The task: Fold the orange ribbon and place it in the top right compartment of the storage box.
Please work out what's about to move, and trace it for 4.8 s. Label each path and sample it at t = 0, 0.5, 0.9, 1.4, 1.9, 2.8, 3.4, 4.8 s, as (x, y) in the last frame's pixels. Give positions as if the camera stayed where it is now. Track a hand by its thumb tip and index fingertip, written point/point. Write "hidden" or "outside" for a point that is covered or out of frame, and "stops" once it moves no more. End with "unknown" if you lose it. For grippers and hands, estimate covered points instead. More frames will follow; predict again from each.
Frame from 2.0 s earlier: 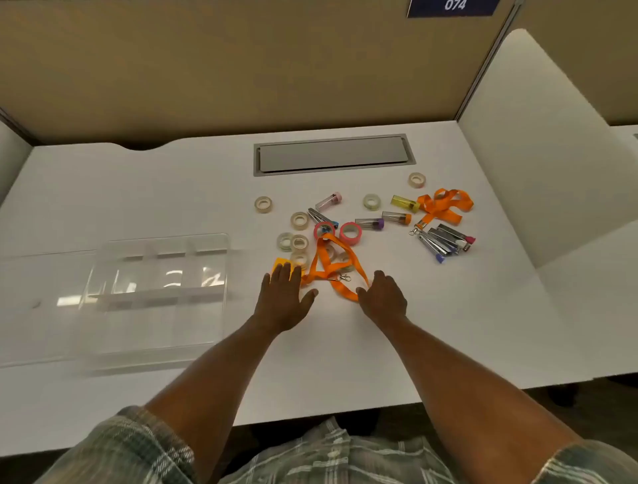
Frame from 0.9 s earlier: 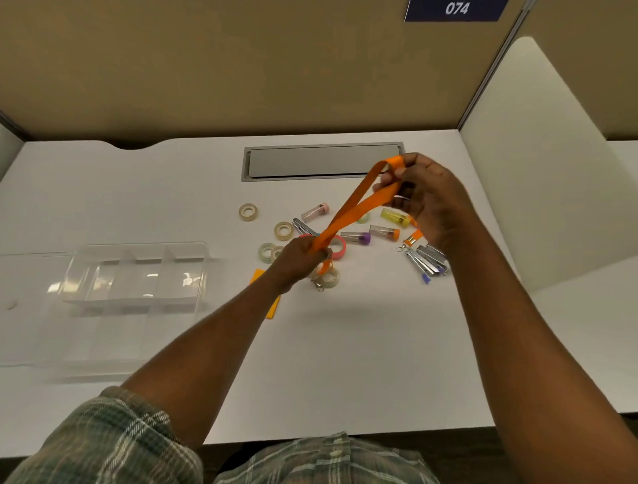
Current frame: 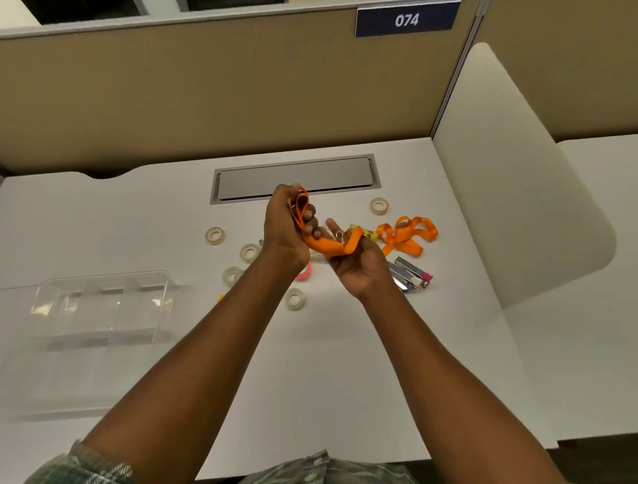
orange ribbon lanyard: (321, 239) (332, 273) (324, 290) (308, 308) (297, 282) (128, 295) (134, 296) (151, 290)
orange ribbon lanyard: (407, 234) (407, 234) (402, 233) (387, 236) (352, 221) (145, 268) (139, 281) (153, 285)
orange sticky notes: (220, 298) (220, 298) (220, 298) (220, 298) (220, 298) (220, 298) (220, 298) (211, 323)
left hand: (298, 188)/(308, 205) (329, 227)/(337, 242) (325, 256)/(336, 266) (312, 273)/(321, 286) (270, 237)/(295, 259) (96, 272)/(104, 279) (108, 281)/(120, 280) (133, 295)/(126, 288)
right hand: (348, 230)/(337, 228) (333, 238)/(325, 243) (406, 248)/(406, 224) (404, 232)/(402, 233) (345, 210)/(343, 209) (133, 248)/(118, 260) (113, 263)/(114, 265) (189, 303)/(201, 290)

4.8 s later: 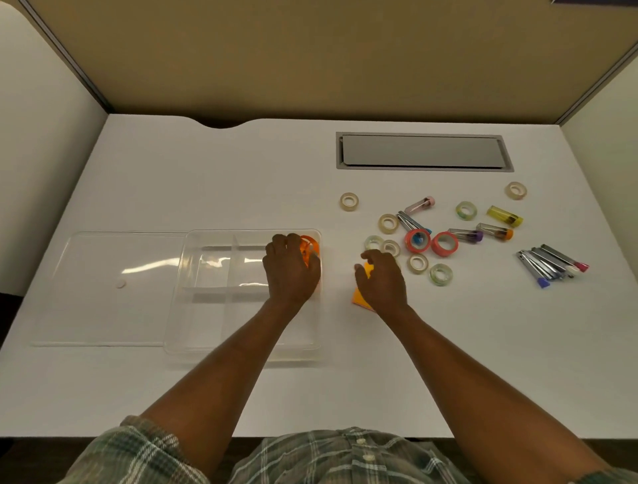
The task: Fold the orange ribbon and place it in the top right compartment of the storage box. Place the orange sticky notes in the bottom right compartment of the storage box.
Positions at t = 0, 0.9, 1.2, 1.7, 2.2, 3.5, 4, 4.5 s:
orange sticky notes: (363, 289) (402, 289) (422, 284) (427, 279) (423, 280) (300, 303) (299, 308) (298, 318)
left hand: (311, 253)/(298, 245) (406, 286)/(401, 289) (433, 277)/(422, 282) (416, 275)/(408, 263) (447, 278)/(425, 268) (281, 291)/(283, 288) (279, 330)/(285, 315) (290, 334)/(281, 310)
right hand: (359, 267)/(364, 256) (412, 279)/(399, 293) (436, 253)/(401, 273) (457, 243)/(408, 259) (429, 251)/(407, 261) (313, 296)/(313, 291) (314, 325)/(312, 312) (312, 319)/(315, 303)

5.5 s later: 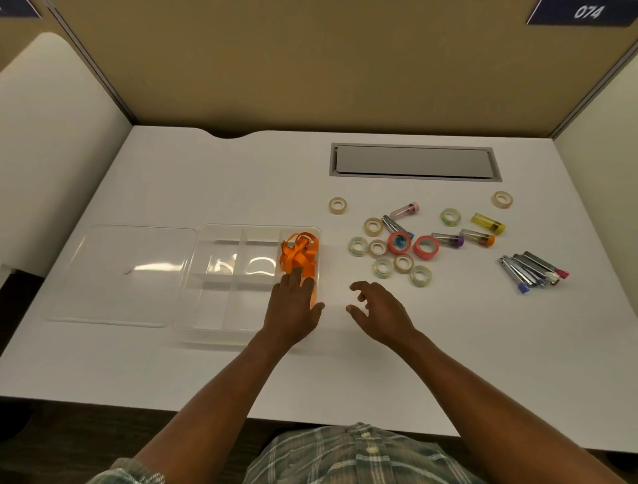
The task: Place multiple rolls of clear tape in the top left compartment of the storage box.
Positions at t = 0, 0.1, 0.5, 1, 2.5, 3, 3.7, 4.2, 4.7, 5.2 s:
clear tape roll, green core: (383, 267) (383, 267) (383, 267) (385, 278) (250, 256) (265, 265) stops
clear tape roll, green core: (420, 275) (420, 275) (420, 275) (422, 289) (268, 256) (270, 268) stops
clear tape roll, green core: (358, 247) (358, 247) (358, 247) (358, 247) (358, 247) (358, 247) (358, 247) (339, 245) (318, 244) (296, 242)
clear tape roll, beige core: (403, 263) (403, 263) (403, 263) (403, 263) (403, 263) (403, 263) (403, 263) (397, 284) (400, 281) (332, 249)
left hand: (324, 305)/(312, 283) (339, 303)/(328, 281) (392, 300)/(383, 274) (394, 301)/(384, 282) (236, 231)/(253, 245) (248, 225)/(263, 237) (385, 274)/(374, 253) (377, 281)/(369, 261) (367, 285)/(367, 265) (283, 232)/(300, 230)
right hand: (350, 306)/(354, 288) (365, 307)/(369, 288) (418, 304)/(422, 281) (426, 302)/(427, 285) (265, 242)/(263, 247) (271, 236)/(269, 243) (394, 283)/(403, 258) (402, 288)/(403, 267) (404, 268)/(404, 270) (328, 236)/(323, 237)

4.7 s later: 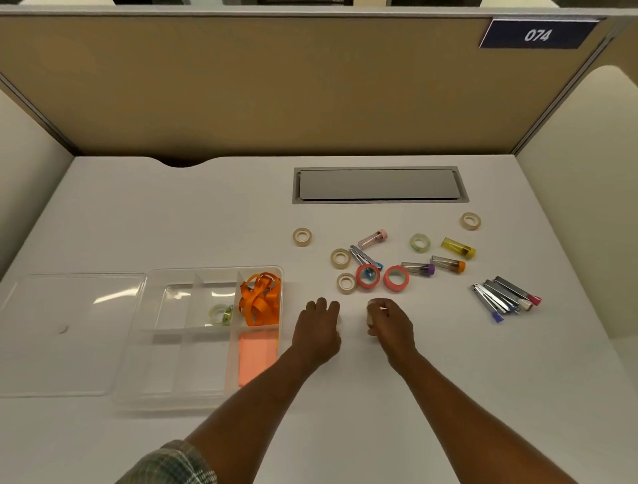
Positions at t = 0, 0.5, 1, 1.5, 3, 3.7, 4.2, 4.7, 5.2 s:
clear tape roll, green core: (279, 284) (254, 286) (199, 300) hidden (212, 295) (212, 295) hidden hidden hidden
clear tape roll, beige core: (372, 316) (296, 290) (230, 296) (230, 288) (230, 288) (230, 288) hidden hidden hidden
clear tape roll, beige core: (346, 282) (346, 282) (346, 282) (346, 282) (329, 313) (320, 309) (215, 298) hidden hidden
clear tape roll, beige core: (340, 258) (340, 258) (340, 258) (340, 258) (340, 258) (299, 270) (261, 280) (223, 289) hidden
left hand: (335, 327)/(335, 304) (235, 280)/(256, 275) (179, 271)/(198, 287) (188, 274)/(208, 287) (334, 326)/(331, 310) (324, 314)/(314, 309) (220, 304)/(207, 287) (206, 317)/(196, 287) (276, 276)/(270, 253)
right hand: (373, 306)/(374, 306) (288, 280)/(282, 280) (223, 284)/(219, 287) (235, 284)/(229, 290) (341, 284)/(336, 268) (338, 306)/(334, 295) (268, 274)/(260, 271) (216, 293)/(221, 284) (282, 271)/(285, 265)

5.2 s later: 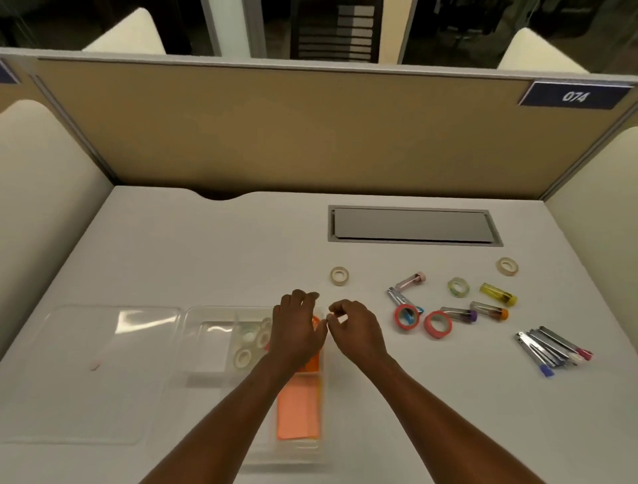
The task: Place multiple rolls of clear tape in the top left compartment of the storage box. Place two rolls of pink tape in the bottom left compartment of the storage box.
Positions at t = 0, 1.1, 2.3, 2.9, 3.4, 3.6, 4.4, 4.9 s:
clear tape roll, beige core: (339, 275) (363, 292) (300, 335) (252, 348) hidden hidden hidden hidden
clear tape roll, green core: (458, 286) (456, 286) (328, 318) (267, 336) hidden hidden hidden hidden
left hand: (325, 320)/(317, 295) (361, 304)/(359, 289) (310, 345)/(296, 324) (264, 360)/(243, 324) (369, 342)/(358, 311) (424, 344)/(412, 314) (469, 331)/(461, 310) (485, 341)/(478, 298)
right hand: (330, 314)/(331, 308) (458, 298)/(463, 276) (326, 323)/(327, 311) (271, 349)/(273, 328) (376, 344)/(379, 329) (429, 347)/(432, 332) (483, 322)/(480, 307) (523, 289)/(521, 266)

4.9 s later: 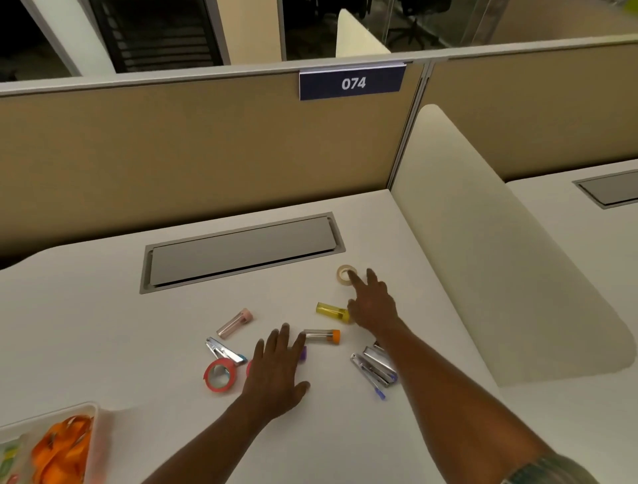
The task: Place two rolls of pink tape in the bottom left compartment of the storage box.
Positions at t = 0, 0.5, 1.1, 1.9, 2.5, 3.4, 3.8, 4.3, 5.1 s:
clear tape roll, beige core: (346, 274) (367, 292) (284, 426) outside outside hidden hidden hidden hidden
pink tape roll: (220, 375) (220, 375) (220, 375) (220, 375) (220, 375) (220, 375) (215, 393) (204, 401) outside
pink tape roll: (249, 369) (249, 369) (249, 369) (249, 369) (249, 369) (249, 369) (264, 380) (257, 418) (70, 467)
left hand: (310, 380)/(302, 328) (308, 382)/(299, 328) (284, 401)/(289, 398) outside outside (223, 455)/(217, 411) (231, 455)/(219, 419) (223, 451)/(202, 389) outside
right hand: (354, 302)/(353, 274) (366, 303)/(373, 297) (287, 438)/(287, 421) outside/(131, 456) outside/(129, 463) (247, 440)/(251, 397) (261, 429)/(260, 398) (249, 453)/(244, 430) (62, 475)/(69, 458)

